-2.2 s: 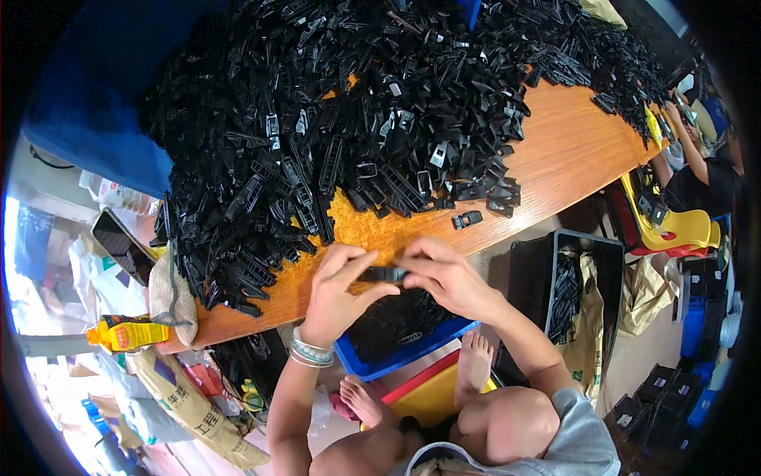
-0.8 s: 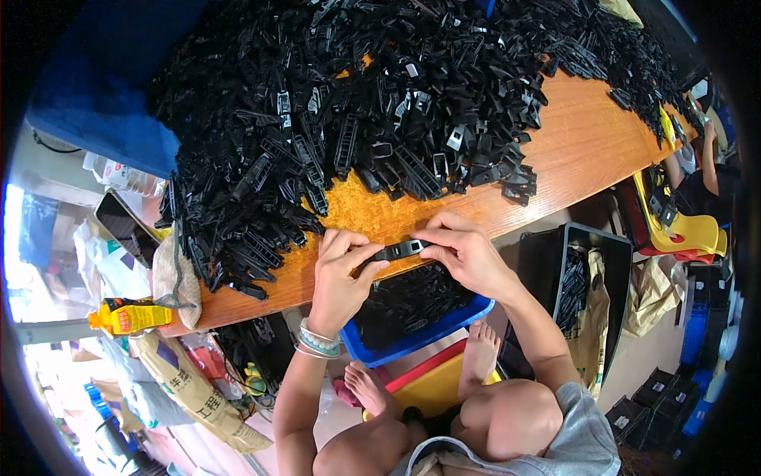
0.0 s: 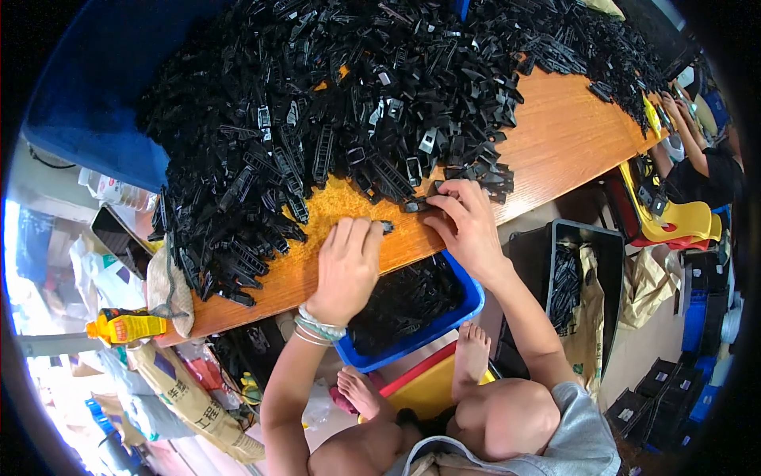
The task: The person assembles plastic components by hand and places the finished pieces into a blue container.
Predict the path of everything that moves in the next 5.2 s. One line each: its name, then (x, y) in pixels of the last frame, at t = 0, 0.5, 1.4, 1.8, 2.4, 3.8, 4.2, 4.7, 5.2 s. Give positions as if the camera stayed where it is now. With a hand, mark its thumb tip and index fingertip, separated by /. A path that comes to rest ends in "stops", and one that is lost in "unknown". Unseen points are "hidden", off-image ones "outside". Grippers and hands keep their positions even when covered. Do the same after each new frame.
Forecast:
long black plastic clip body: (380, 227) (379, 249) (377, 253) hidden hidden hidden hidden hidden hidden
small black plastic clip cap: (416, 206) (407, 216) (391, 248) hidden hidden hidden hidden hidden hidden
long black plastic clip body: (322, 155) (322, 155) (322, 155) (322, 150) (363, 239) hidden hidden hidden hidden
small black plastic clip cap: hidden hidden hidden hidden hidden (383, 198) (403, 218) (392, 227) (387, 251)
left hand: (372, 241)/(376, 220) (362, 260)/(357, 245) (368, 266)/(366, 251) (320, 196)/(332, 160) (353, 246)/(357, 229) (304, 250)/(300, 230) (362, 254)/(370, 236) (348, 262)/(345, 245) (350, 262)/(346, 247)
right hand: (429, 216)/(431, 200) (410, 227)/(410, 205) (402, 259)/(394, 240) (449, 206)/(438, 187) (440, 211)/(439, 203) (388, 212)/(387, 192) (410, 231)/(411, 208) (397, 234)/(392, 211) (398, 262)/(390, 242)

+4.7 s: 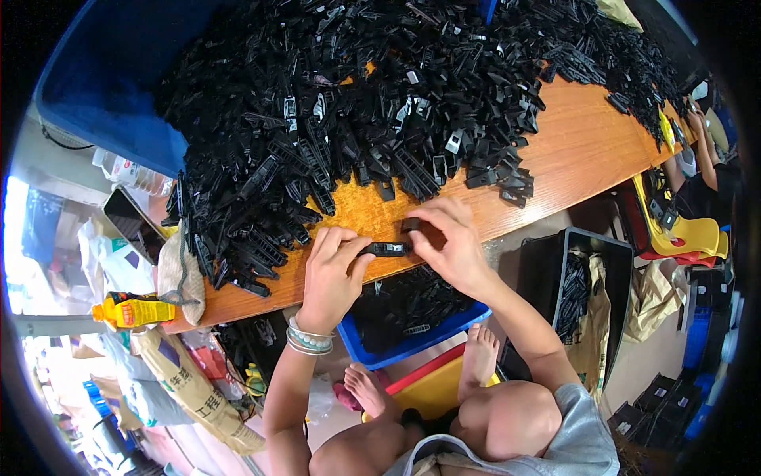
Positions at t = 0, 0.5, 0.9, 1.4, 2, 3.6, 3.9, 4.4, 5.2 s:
long black plastic clip body: (383, 249) (384, 250) (387, 288) hidden hidden hidden hidden hidden hidden
small black plastic clip cap: (413, 225) (406, 249) (401, 285) hidden hidden hidden hidden hidden hidden
long black plastic clip body: (417, 174) (417, 174) (417, 174) (400, 202) (379, 236) (405, 243) (406, 244) (400, 248) hidden
small black plastic clip cap: hidden hidden hidden (445, 175) (433, 212) (431, 245) (435, 247) (416, 251) hidden
long black plastic clip body: hidden hidden hidden hidden hidden (393, 192) (393, 192) (393, 192) (401, 245)
left hand: (367, 257)/(365, 241) (369, 258)/(365, 243) (385, 249)/(380, 229) (412, 210)/(423, 186) (361, 252)/(355, 237) (390, 250)/(393, 234) (389, 250)/(392, 235) (401, 254)/(391, 235) (388, 256)/(385, 240)
right hand: (417, 233)/(414, 209) (416, 261)/(410, 240) (421, 261)/(414, 247) (429, 172)/(437, 168) (434, 208)/(434, 197) (443, 253)/(438, 234) (443, 260)/(441, 240) (429, 261)/(423, 243) (441, 217)/(443, 195)

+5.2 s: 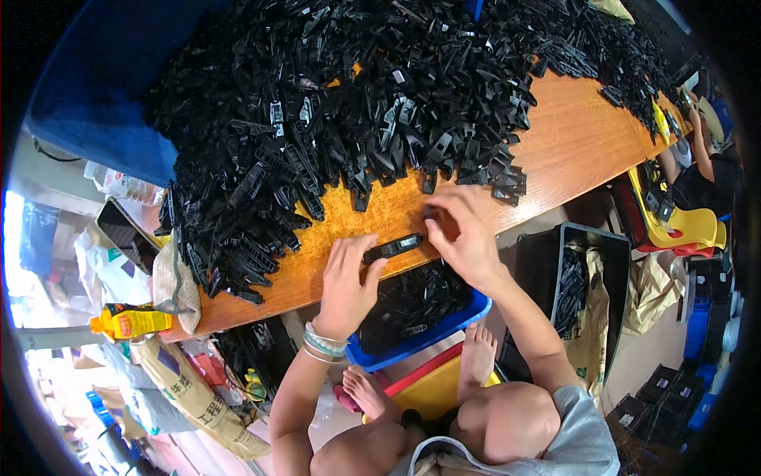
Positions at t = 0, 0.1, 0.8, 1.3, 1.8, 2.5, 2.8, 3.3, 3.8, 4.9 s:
small black plastic clip cap: (433, 214) (445, 210) (419, 243) hidden hidden hidden hidden hidden hidden hidden
long black plastic clip body: hidden hidden hidden hidden (366, 248) (381, 258) (381, 257) (382, 259) hidden hidden
small black plastic clip cap: hidden hidden hidden hidden (395, 209) (408, 249) (410, 247) (400, 255) hidden hidden
long black plastic clip body: hidden hidden hidden hidden hidden hidden hidden (305, 236) (314, 233) (361, 244)
left hand: (381, 259)/(377, 243) (379, 259)/(376, 243) (383, 262)/(380, 247) (320, 244)/(317, 223) (359, 261)/(352, 244) (366, 269)/(360, 253) (367, 268)/(361, 252) (378, 270)/(372, 255) (319, 259)/(317, 236) (345, 257)/(339, 243)
right hand: (434, 218)/(435, 196) (442, 223)/(446, 200) (430, 251)/(424, 232) (412, 251)/(402, 234) (394, 223)/(392, 208) (420, 257)/(414, 239) (421, 257)/(416, 237) (412, 265)/(405, 247) (364, 193)/(367, 176) (387, 225)/(374, 195)

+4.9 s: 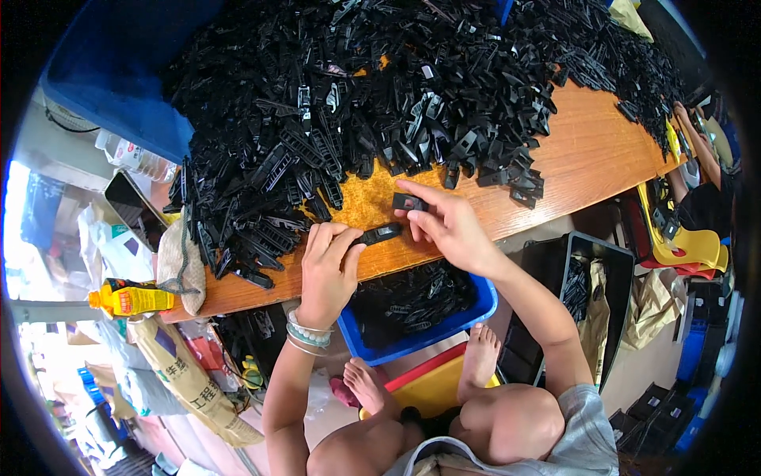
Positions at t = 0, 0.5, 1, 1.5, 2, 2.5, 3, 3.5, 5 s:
small black plastic clip cap: (410, 202) (392, 233) hidden hidden hidden hidden hidden hidden hidden
long black plastic clip body: hidden hidden hidden (360, 223) (384, 251) (397, 251) (395, 254) hidden hidden
small black plastic clip cap: hidden hidden hidden (399, 201) (420, 216) (424, 245) (411, 252) hidden hidden
long black plastic clip body: hidden hidden hidden (372, 195) (372, 195) (372, 195) (372, 195) (398, 224) (392, 241)
small black plastic clip cap: hidden hidden hidden hidden (417, 194) (417, 194) (417, 194) (420, 195) (424, 235)
left hand: (360, 246)/(355, 231) (363, 252)/(360, 237) (341, 214)/(347, 189) (369, 257)/(378, 233) (371, 260)/(363, 245) (379, 262)/(375, 248) (389, 269)/(385, 249) (384, 240)/(389, 218) (387, 251)/(379, 235)
right hand: (406, 217)/(394, 186) (400, 238)/(389, 221) (400, 180)/(403, 168) (401, 209)/(403, 193) (421, 227)/(425, 215) (436, 251)/(429, 232) (425, 264)/(417, 247) (426, 202)/(416, 186) (435, 244)/(423, 223)

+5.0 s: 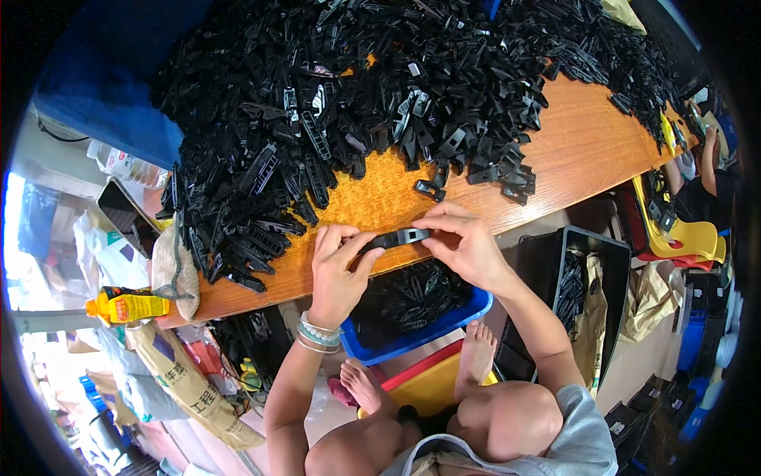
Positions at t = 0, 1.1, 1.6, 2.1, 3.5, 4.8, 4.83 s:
small black plastic clip cap: (429, 189) (429, 189) (429, 189) (429, 189) (421, 219) hidden hidden
left hand: (377, 252)/(369, 236) (385, 252)/(380, 239) (213, 241)/(196, 221) (294, 206)/(254, 182) (380, 253)/(372, 237) (353, 228)/(355, 213) (364, 236)/(367, 220)
right hand: (425, 243)/(413, 223) (419, 248)/(403, 232) (382, 284)/(368, 268) (323, 286)/(296, 264) (420, 224)/(419, 206) (445, 180)/(449, 171) (449, 182)/(451, 171)

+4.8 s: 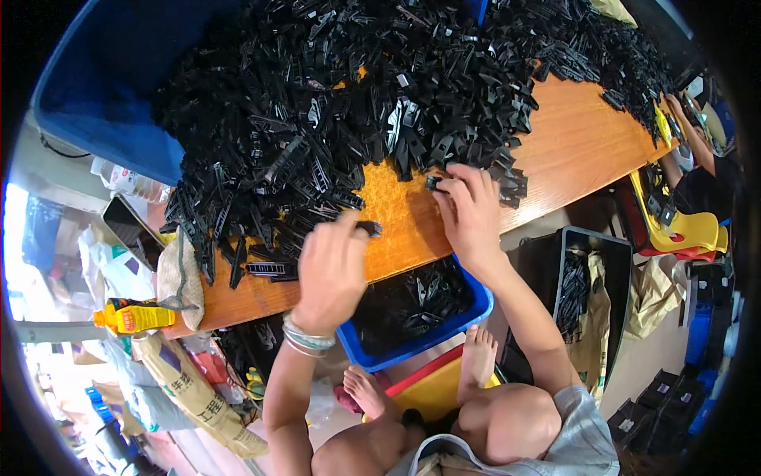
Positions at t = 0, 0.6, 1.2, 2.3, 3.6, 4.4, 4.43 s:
long black plastic clip body: (364, 228) (393, 246) (392, 251) hidden hidden hidden hidden
small black plastic clip cap: (436, 183) (429, 232) (413, 245) hidden hidden hidden hidden
long black plastic clip body: hidden hidden hidden (372, 241) (393, 263) hidden hidden
small black plastic clip cap: hidden hidden hidden (472, 203) (409, 261) hidden hidden
left hand: (359, 245)/(361, 230) (390, 266)/(383, 252) (381, 261)/(377, 251) (405, 265)/(421, 235) (381, 259)/(387, 239) (429, 268)/(423, 244) (422, 262)/(415, 238)
right hand: (441, 190)/(442, 179) (427, 243)/(419, 214) (422, 253)/(412, 236) (474, 218)/(480, 205) (420, 273)/(417, 251) (456, 222)/(447, 201) (457, 220)/(447, 200)

